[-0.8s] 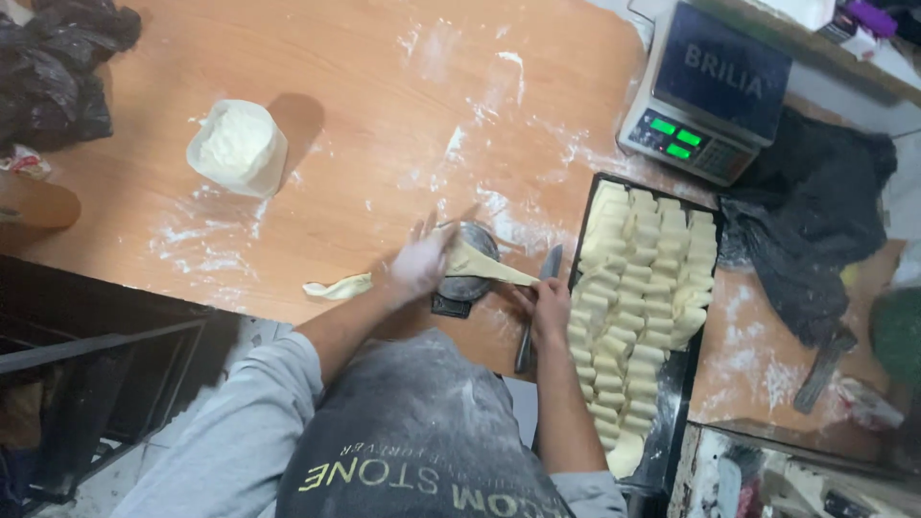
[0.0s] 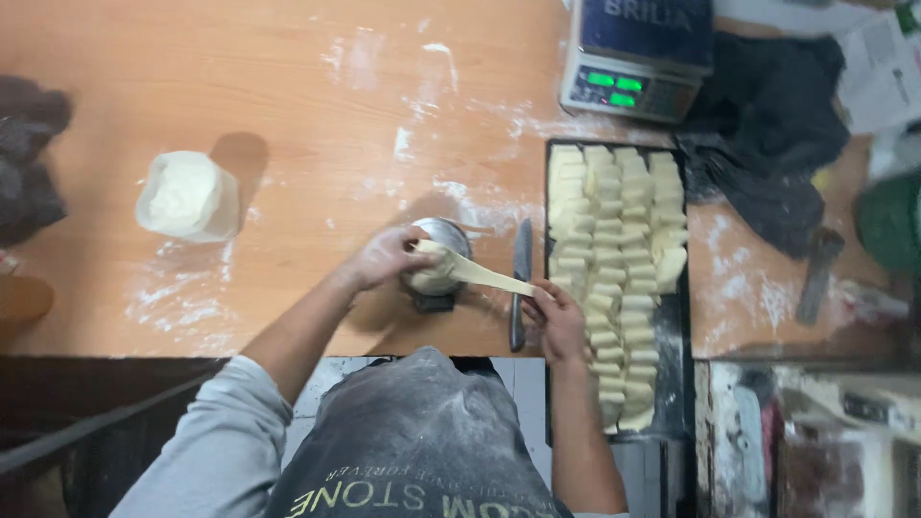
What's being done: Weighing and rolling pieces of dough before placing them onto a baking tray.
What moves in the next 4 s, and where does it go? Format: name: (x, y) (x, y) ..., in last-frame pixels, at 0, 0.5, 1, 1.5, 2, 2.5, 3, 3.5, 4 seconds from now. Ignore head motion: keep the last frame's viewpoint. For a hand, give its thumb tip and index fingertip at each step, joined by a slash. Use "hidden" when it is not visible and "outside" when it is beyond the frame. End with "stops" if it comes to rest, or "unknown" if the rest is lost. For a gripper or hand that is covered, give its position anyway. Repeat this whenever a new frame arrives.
large flat dough piece: (463, 269) (618, 330) (689, 267) (689, 281) stops
small dough strip: (331, 305) (331, 305) (331, 305) (331, 305) (416, 270) (442, 235) stops
left hand: (435, 266)/(433, 253) (620, 290)/(616, 288) (696, 264)/(713, 242) (453, 243)/(449, 226) (410, 274)/(402, 264) (344, 313)/(344, 306) (294, 331)/(291, 320) (350, 300)/(347, 290) (383, 303)/(385, 290)
right hand: (541, 292)/(537, 284) (643, 330)/(649, 316) (707, 290)/(717, 284) (706, 255)/(715, 246) (425, 291)/(427, 267) (459, 290)/(473, 278) (524, 338)/(528, 331) (490, 309)/(494, 297) (451, 320)/(468, 297)

